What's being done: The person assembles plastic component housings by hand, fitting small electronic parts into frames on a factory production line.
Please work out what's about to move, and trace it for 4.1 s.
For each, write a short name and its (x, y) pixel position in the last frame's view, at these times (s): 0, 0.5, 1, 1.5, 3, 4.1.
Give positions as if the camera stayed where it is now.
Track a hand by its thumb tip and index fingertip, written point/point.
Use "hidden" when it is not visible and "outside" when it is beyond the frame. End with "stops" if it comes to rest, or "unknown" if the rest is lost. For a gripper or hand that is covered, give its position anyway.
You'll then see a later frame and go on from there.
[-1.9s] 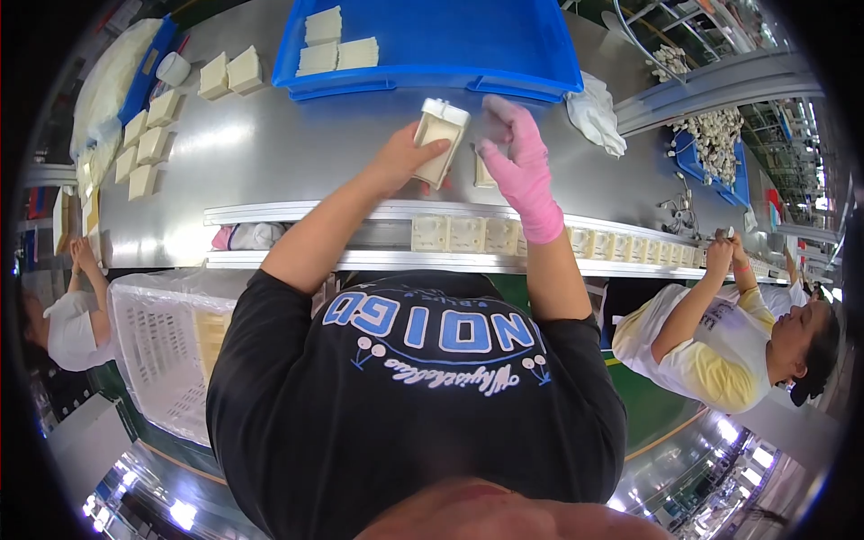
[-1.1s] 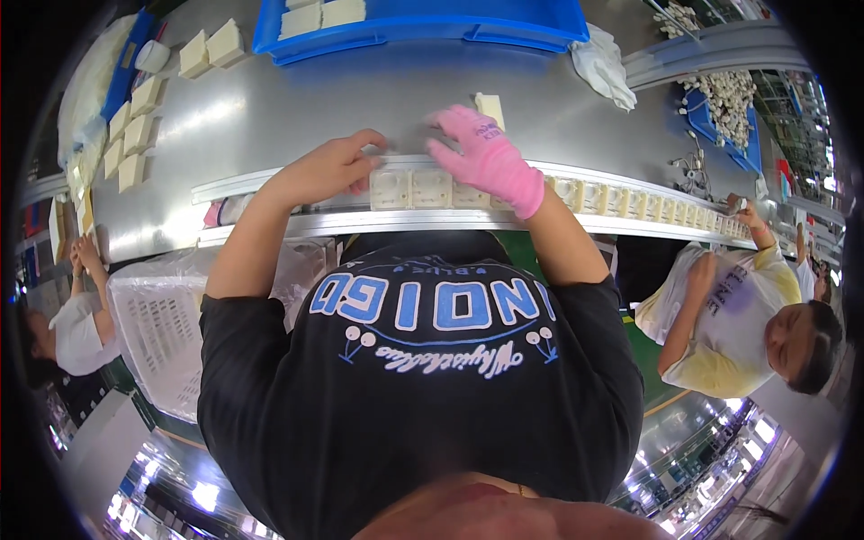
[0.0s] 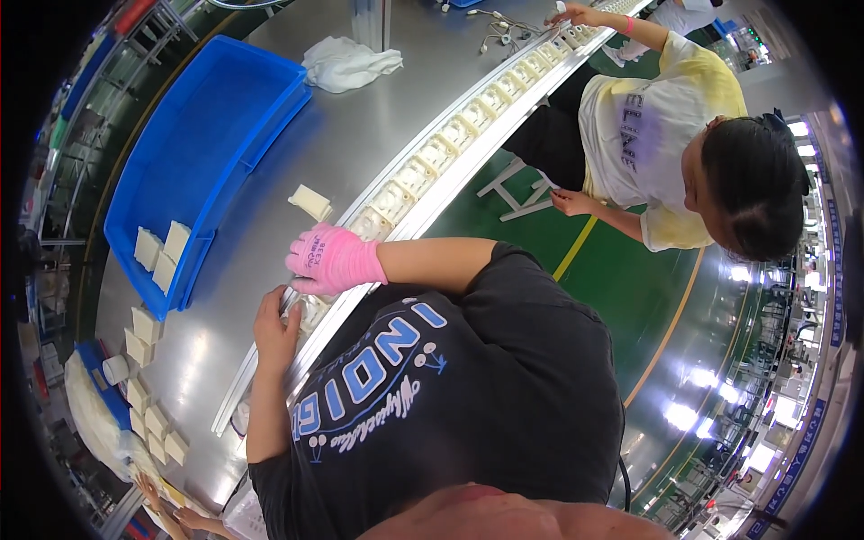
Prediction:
left hand: (296, 305)/(285, 287) (295, 304)/(284, 286) (291, 310)/(280, 292) (280, 314)/(272, 295) (289, 313)/(282, 294) (311, 273)/(298, 256)
right hand: (301, 285)/(308, 264) (299, 284)/(306, 264) (296, 292)/(296, 271) (310, 314)/(306, 294) (316, 312)/(306, 290) (331, 260)/(324, 244)

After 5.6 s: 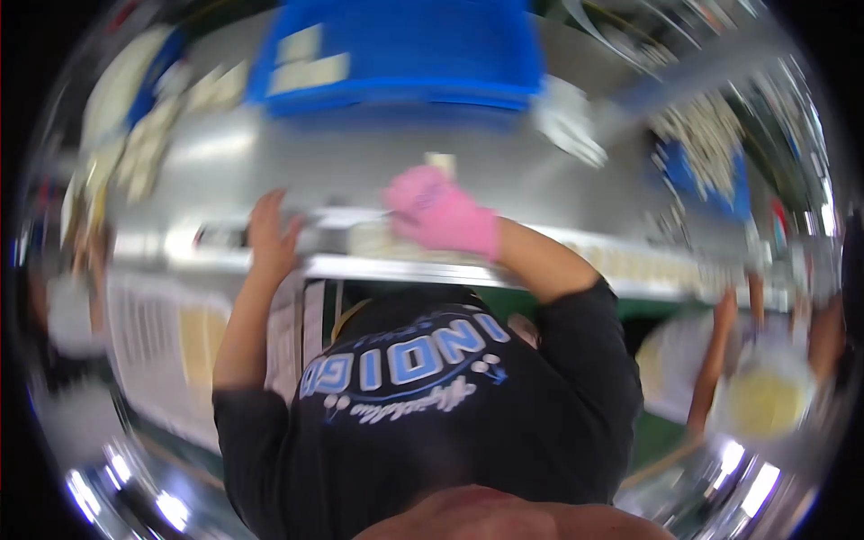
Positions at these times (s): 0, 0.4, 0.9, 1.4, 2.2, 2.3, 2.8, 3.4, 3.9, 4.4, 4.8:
row of cream plastic housings: hidden (189, 349) (189, 349) (208, 336) (207, 332) (207, 333) (182, 337) (157, 339) (103, 265) (296, 139) (306, 148)
left hand: (294, 215)/(283, 188) (223, 287)/(200, 271) (192, 368)/(198, 371) (209, 347)/(217, 359) (206, 343)/(217, 355) (207, 344)/(218, 358) (180, 344)/(189, 362) (154, 348)/(160, 372) (88, 272)/(73, 276) (270, 126)/(252, 126) (274, 135)/(271, 139)
right hand: (399, 222)/(402, 207) (307, 239)/(295, 227) (182, 337)/(177, 323) (204, 305)/(205, 290) (202, 311)/(215, 292) (203, 314)/(214, 292) (181, 316)/(191, 298) (160, 319)/(169, 307) (121, 238)/(146, 213) (320, 133)/(330, 137) (354, 156)/(351, 151)

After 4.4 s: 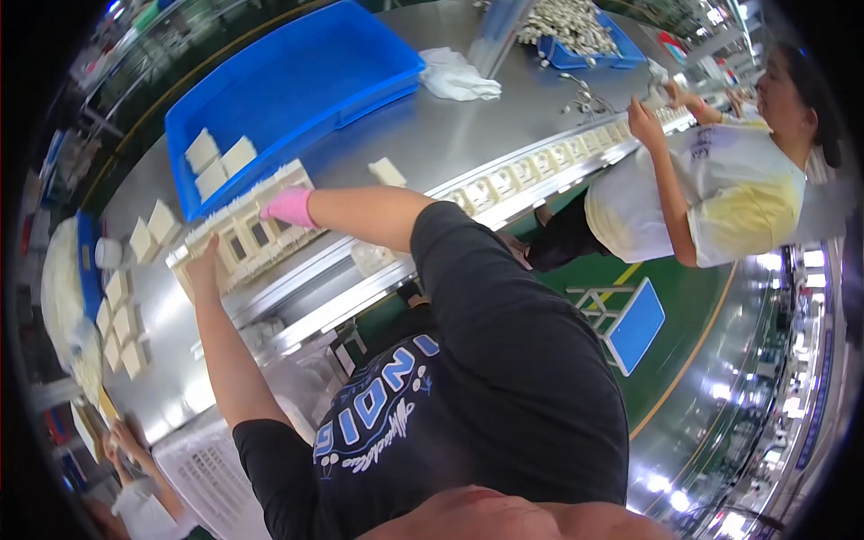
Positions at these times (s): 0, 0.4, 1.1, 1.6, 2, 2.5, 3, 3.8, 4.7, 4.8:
small bunch of cream housings: hidden hidden hidden (274, 436) (274, 439) (271, 441) (234, 463) (236, 212) (260, 234) (260, 234)
left hand: (214, 236)/(198, 247) (221, 242)/(220, 249) (191, 457)/(189, 457) (263, 448)/(271, 468) (257, 422)/(270, 459) (260, 422)/(262, 460) (230, 472)/(233, 460) (270, 228)/(219, 215) (256, 397)/(258, 397) (258, 407)/(259, 409)
right hand: (261, 213)/(271, 212) (300, 216)/(295, 214) (292, 198)/(290, 186) (289, 423)/(267, 427) (297, 418)/(280, 421) (299, 418)/(282, 421) (300, 426)/(288, 424) (304, 433)/(294, 422) (298, 416)/(286, 414) (299, 420)/(287, 419)

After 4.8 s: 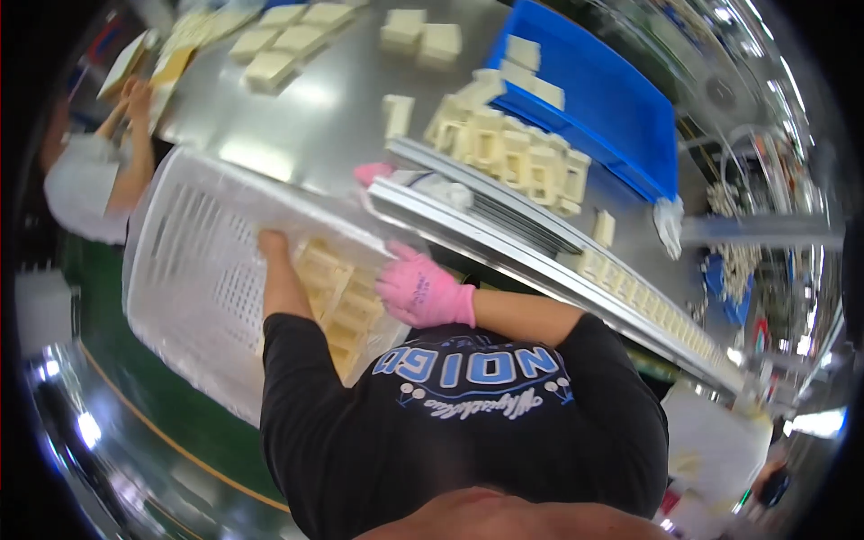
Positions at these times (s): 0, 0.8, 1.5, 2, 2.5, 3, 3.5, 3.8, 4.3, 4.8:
cream plastic housing: hidden (400, 98) (578, 166) (604, 194) (618, 199) (621, 207) (611, 232) (562, 222) (564, 251) (564, 251)
cream pleated insert: (603, 228) (577, 224) (599, 219) (620, 214) (613, 205) (616, 213) hidden hidden hidden hidden
left hand: (272, 238)/(270, 240) (384, 79)/(387, 69) (566, 153)/(566, 149) (597, 190)/(590, 186) (601, 188)/(600, 186) (612, 205)/(606, 197) (594, 229)/(585, 233) (532, 201)/(536, 194) (544, 178)/(553, 162) (520, 160)/(523, 139)
right hand: (394, 302)/(385, 289) (571, 213)/(577, 201) (577, 214)/(576, 206) (621, 212)/(615, 219) (616, 209)/(631, 196) (621, 222)/(627, 197) (624, 236)/(628, 201) (553, 232)/(555, 217) (569, 232)/(572, 221) (594, 222)/(594, 216)

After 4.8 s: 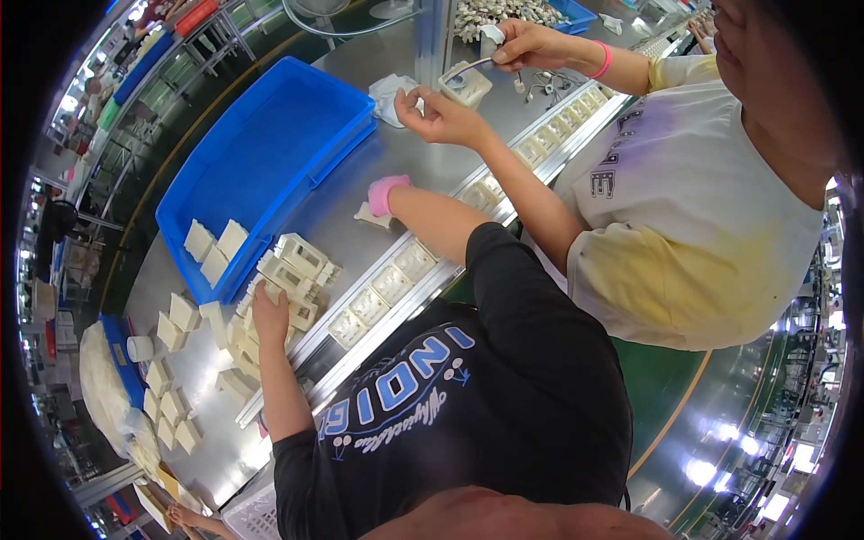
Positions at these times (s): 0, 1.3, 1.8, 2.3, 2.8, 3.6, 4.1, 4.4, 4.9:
cream plastic housing: (281, 279) (281, 279) (281, 279) (266, 292) (299, 260) (301, 260) (312, 281) (323, 361) (330, 347)
cream pleated insert: (371, 215) (363, 212) (362, 214) (367, 217) (293, 307) (283, 290) (289, 315) hidden hidden
cream plastic housing: hidden hidden hidden hidden (242, 349) (242, 349) (242, 349) (242, 349) (246, 327)
left hand: (284, 293)/(267, 280) (277, 299)/(269, 287) (279, 294)/(269, 283) (258, 291)/(242, 280) (289, 261)/(300, 261) (283, 265)/(288, 250) (304, 283)/(317, 272) (288, 335)/(292, 322) (268, 321)/(254, 304)
right hand: (377, 210)/(377, 200) (374, 232)/(363, 206) (371, 228)/(364, 206) (356, 213)/(361, 203) (312, 274)/(323, 276) (311, 270)/(291, 248) (303, 264)/(276, 245) (318, 355)/(311, 346) (334, 224)/(330, 208)

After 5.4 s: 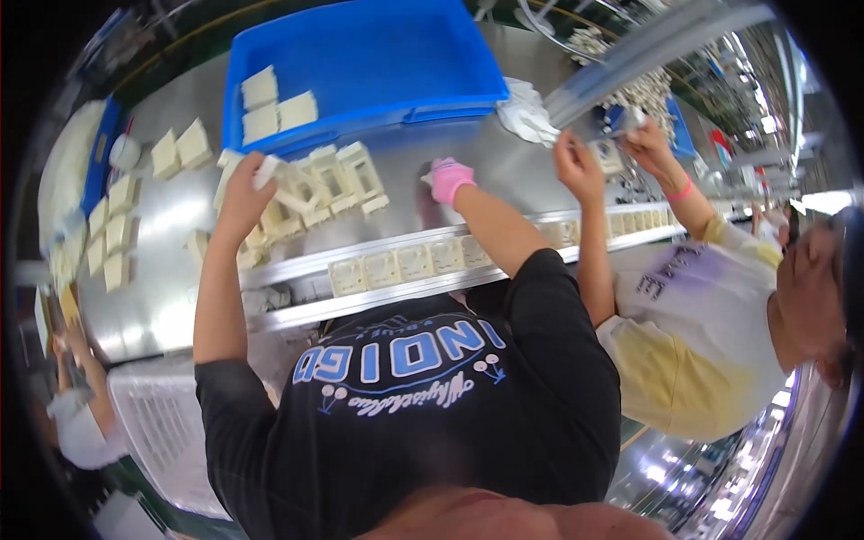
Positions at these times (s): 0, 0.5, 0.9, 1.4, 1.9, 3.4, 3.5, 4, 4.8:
cream plastic housing: (286, 185) (313, 170) (326, 187) (325, 189) (350, 179) (326, 268) (313, 280) stops
cream pleated insert: (432, 180) (403, 167) (400, 191) (413, 198) (390, 197) hidden hidden hidden hidden
left hand: (271, 180)/(268, 160) (305, 155)/(316, 163) (320, 168)/(326, 180) (320, 169)/(326, 181) (347, 176)/(351, 177) (330, 235)/(338, 221) (290, 230)/(297, 224) (272, 277)/(277, 242) (307, 256)/(302, 246)
right hand: (433, 181)/(441, 168) (403, 166)/(404, 168) (390, 185)/(384, 187) (398, 190)/(393, 196) (393, 193)/(394, 201) (357, 240)/(336, 212) (311, 263)/(307, 250) (268, 285)/(281, 268) (350, 272)/(356, 249)

